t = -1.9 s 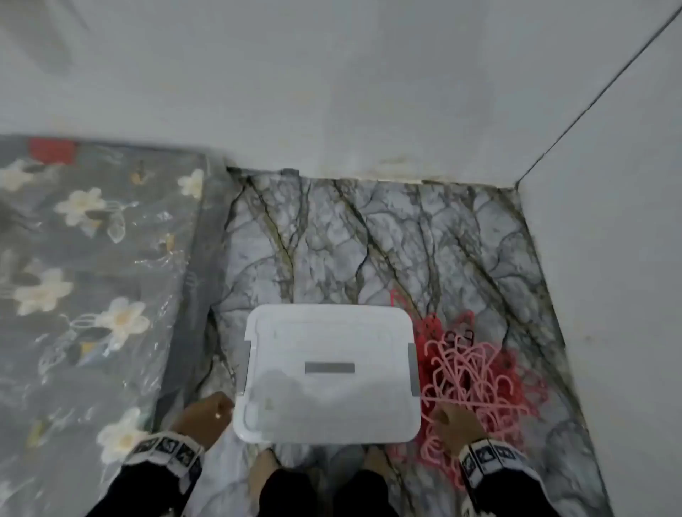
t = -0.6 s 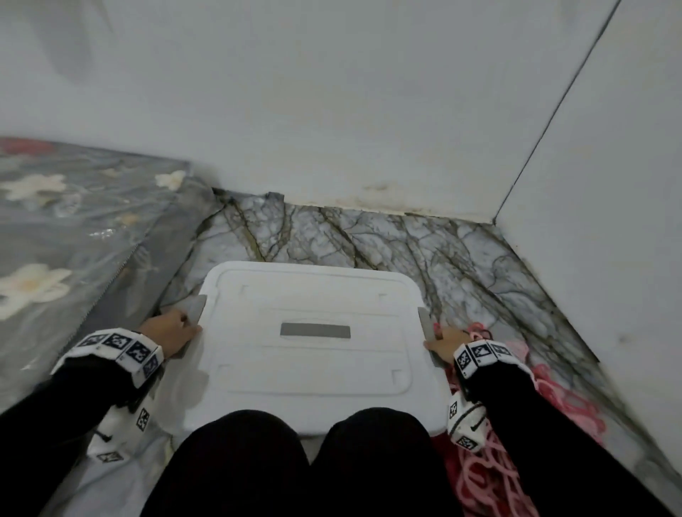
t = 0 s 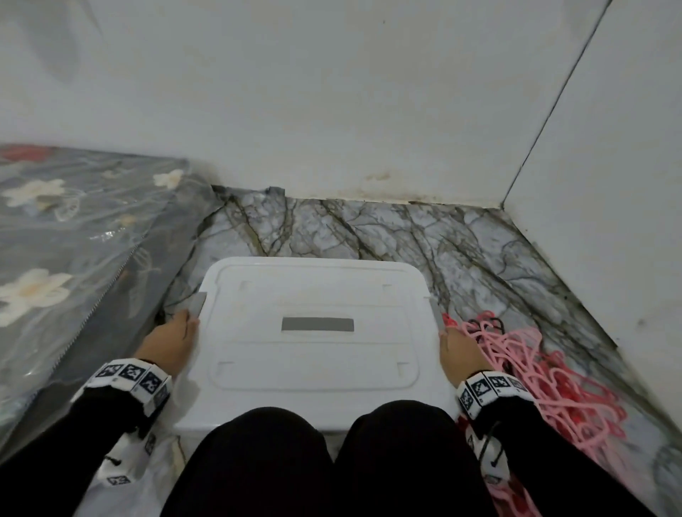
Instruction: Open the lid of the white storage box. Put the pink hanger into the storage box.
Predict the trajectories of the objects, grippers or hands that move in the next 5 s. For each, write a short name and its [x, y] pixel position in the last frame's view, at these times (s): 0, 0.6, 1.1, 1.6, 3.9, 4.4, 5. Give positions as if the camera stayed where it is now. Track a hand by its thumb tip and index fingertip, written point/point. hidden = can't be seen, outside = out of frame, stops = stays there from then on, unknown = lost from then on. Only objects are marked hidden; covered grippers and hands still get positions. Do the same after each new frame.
white storage box lid: [317, 336] [314, 335] [315, 294] [323, 257] [295, 267] stops
bunch of pink and black hangers: [527, 400] [527, 400] [527, 400] [527, 400] [519, 415] [514, 416] [518, 404]
left hand: [193, 320]/[185, 321] [167, 335]/[156, 358] [171, 280]/[167, 301] [217, 224]/[201, 259] unknown
right hand: [443, 333]/[448, 335] [450, 349]/[464, 369] [455, 303]/[461, 318] [427, 235]/[432, 259] [556, 439]/[586, 448] [556, 436]/[577, 456] [555, 421]/[580, 435]

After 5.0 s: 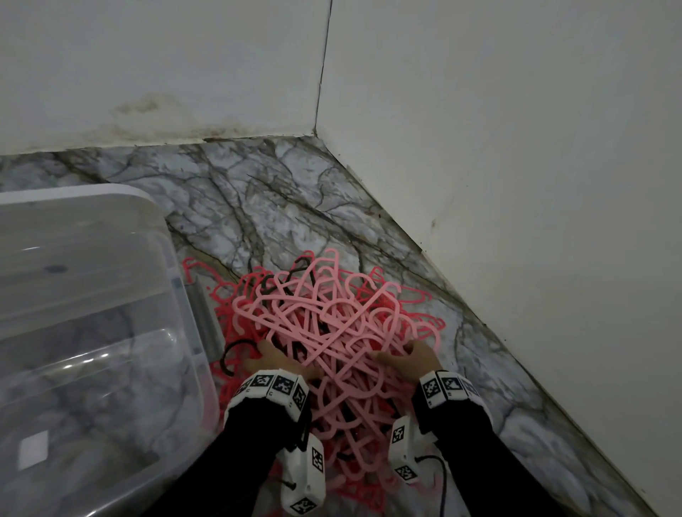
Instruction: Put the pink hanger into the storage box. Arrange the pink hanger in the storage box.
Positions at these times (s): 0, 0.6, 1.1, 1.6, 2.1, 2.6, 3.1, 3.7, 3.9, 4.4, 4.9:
bunch of pink and black hangers: [336, 346] [334, 347] [337, 350] [350, 326] [344, 324] [339, 345] [337, 343] [356, 247] [290, 125] outside outside
left hand: [318, 367]/[264, 348] [321, 363]/[259, 342] [331, 365]/[270, 342] [352, 355]/[296, 309] [341, 354]/[280, 320] [324, 373]/[278, 343] [322, 375]/[283, 338] [343, 276]/[284, 227] [274, 177]/[188, 105] outside outside
right hand: [368, 352]/[394, 351] [362, 347]/[395, 329] [359, 357]/[395, 333] [369, 351]/[397, 321] [370, 341]/[401, 296] [353, 365]/[381, 333] [352, 366]/[376, 338] [386, 269]/[402, 229] [342, 165]/[373, 126] outside outside

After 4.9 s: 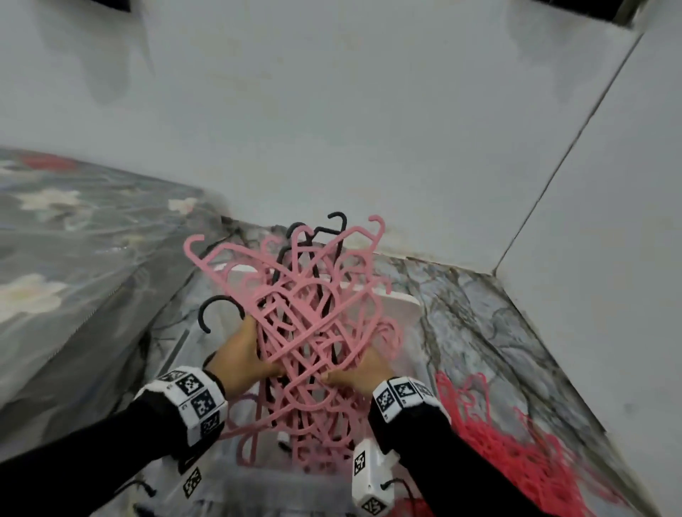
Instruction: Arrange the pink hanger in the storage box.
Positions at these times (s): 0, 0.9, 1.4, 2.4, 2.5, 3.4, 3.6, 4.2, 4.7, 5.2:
bunch of pink and black hangers: [307, 339] [308, 387] [304, 400] [299, 410] stops
pink hanger stack: hidden hidden [267, 377] [246, 337] [247, 329] [303, 318] [305, 326] [326, 324] [301, 310] [303, 306]
left hand: [289, 367]/[270, 301] [282, 387]/[294, 332] [281, 371]/[295, 354] [280, 327]/[277, 336] [277, 315]/[272, 327] [285, 294]/[285, 313] [283, 304]/[286, 323] [312, 320]/[320, 323] [286, 289]/[292, 295] [290, 289]/[295, 294]
right hand: [322, 381]/[339, 352] [377, 391]/[378, 385] [367, 362]/[364, 351] [347, 354]/[342, 356] [344, 354]/[341, 355] [358, 325]/[335, 306] [338, 332]/[337, 326] [355, 311]/[357, 317] [377, 374]/[374, 373] [345, 384]/[352, 374]

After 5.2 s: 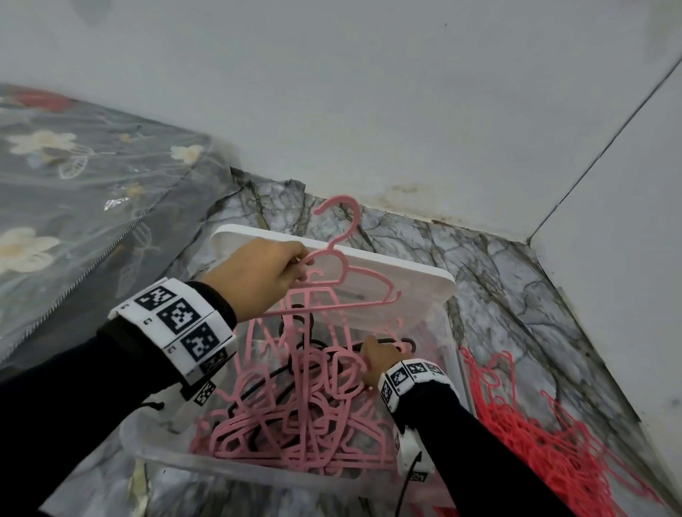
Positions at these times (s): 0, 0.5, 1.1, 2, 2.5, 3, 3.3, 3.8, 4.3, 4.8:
pink hanger stack: [318, 282] [320, 253] [336, 223] [324, 216] [354, 328] [357, 293] [319, 288] [314, 268] [304, 216] [282, 170]
pink plastic hanger: [325, 389] [329, 380] [330, 379] [375, 347] [384, 315] hidden hidden hidden hidden hidden
pink plastic hanger: hidden hidden hidden hidden hidden hidden hidden [340, 396] [325, 363] [339, 240]
left hand: [302, 261]/[307, 268] [301, 232]/[306, 235] [318, 205]/[317, 207] [305, 202]/[303, 205] [367, 302]/[355, 314] [346, 283]/[341, 281] [313, 268]/[292, 277] [302, 240]/[281, 260] [286, 200]/[269, 217] [261, 165]/[250, 180]
right hand: [362, 364]/[370, 353] [378, 349]/[363, 348] [365, 352]/[349, 353] [413, 257]/[419, 254] [400, 231]/[404, 241] [401, 292]/[389, 284] [404, 297]/[406, 278] [379, 359]/[373, 340] [367, 313]/[357, 315] [425, 241]/[418, 223]

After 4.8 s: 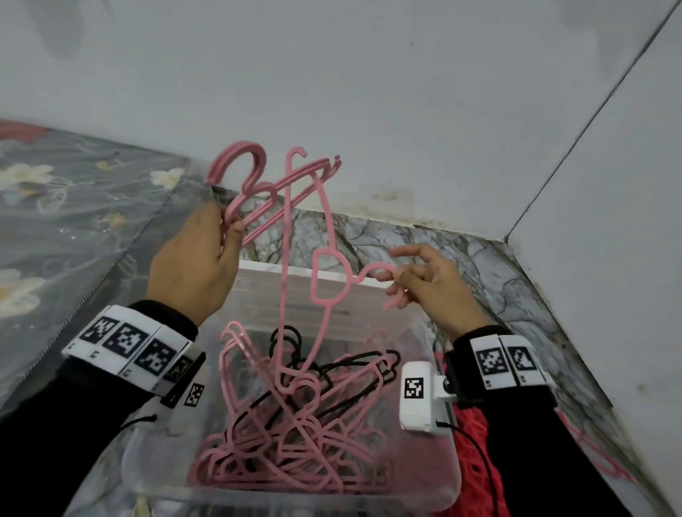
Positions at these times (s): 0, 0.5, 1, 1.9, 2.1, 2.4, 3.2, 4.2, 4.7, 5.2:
pink hanger stack: [259, 219] [251, 197] [321, 255] [294, 271] [293, 271] [293, 268] [291, 257] [326, 282] [300, 279] [298, 270]
pink plastic hanger: [318, 275] [351, 299] [342, 301] hidden hidden hidden hidden hidden hidden hidden
pink plastic hanger: hidden hidden hidden hidden hidden [256, 395] [257, 370] [334, 308] hidden hidden
left hand: [239, 217]/[230, 229] [230, 221]/[228, 225] [305, 279]/[300, 277] [284, 255]/[266, 260] [286, 254]/[268, 261] [284, 253]/[264, 260] [283, 238]/[263, 250] [331, 293]/[303, 290] [287, 256]/[272, 266] [288, 249]/[270, 262]
right hand: [396, 271]/[389, 256] [389, 271]/[377, 259] [367, 263]/[363, 258] [307, 384]/[304, 383] [267, 410]/[257, 407] [242, 433]/[236, 428] [256, 405]/[252, 410] [353, 285]/[359, 274] [329, 396]/[326, 387] [317, 394]/[309, 386]

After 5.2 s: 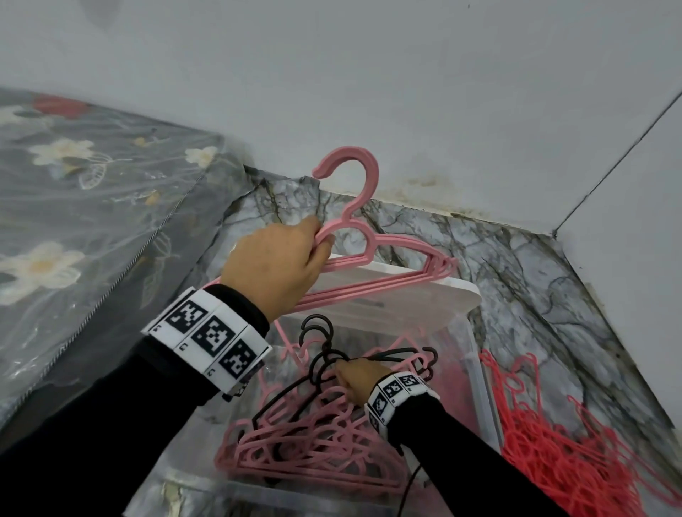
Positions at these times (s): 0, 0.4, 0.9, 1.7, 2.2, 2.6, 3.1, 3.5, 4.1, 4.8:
pink hanger stack: [341, 258] [336, 264] [359, 281] [354, 286] [351, 279] [341, 281] [359, 303] [353, 310] [348, 296] [346, 285]
pink plastic hanger: [320, 432] [351, 378] [391, 314] hidden hidden hidden hidden hidden hidden hidden
pink plastic hanger: hidden hidden hidden [316, 445] [327, 430] [336, 386] [367, 322] hidden hidden hidden
pink plastic hanger: hidden hidden hidden hidden hidden hidden [355, 440] [355, 440] [345, 423] [338, 400]
left hand: [331, 234]/[310, 247] [337, 245]/[304, 258] [365, 299]/[329, 277] [343, 268]/[324, 272] [349, 267]/[323, 266] [343, 272]/[311, 265] [375, 306]/[337, 296] [358, 293]/[330, 290] [339, 274]/[320, 280] [346, 264]/[323, 268]
right hand: [348, 389]/[340, 379] [382, 323]/[374, 322] [413, 235]/[411, 231] [350, 391]/[345, 374] [348, 383]/[339, 379] [358, 322]/[347, 320] [409, 250]/[398, 240] [422, 260]/[420, 259] [385, 399]/[383, 387] [374, 391]/[369, 380]

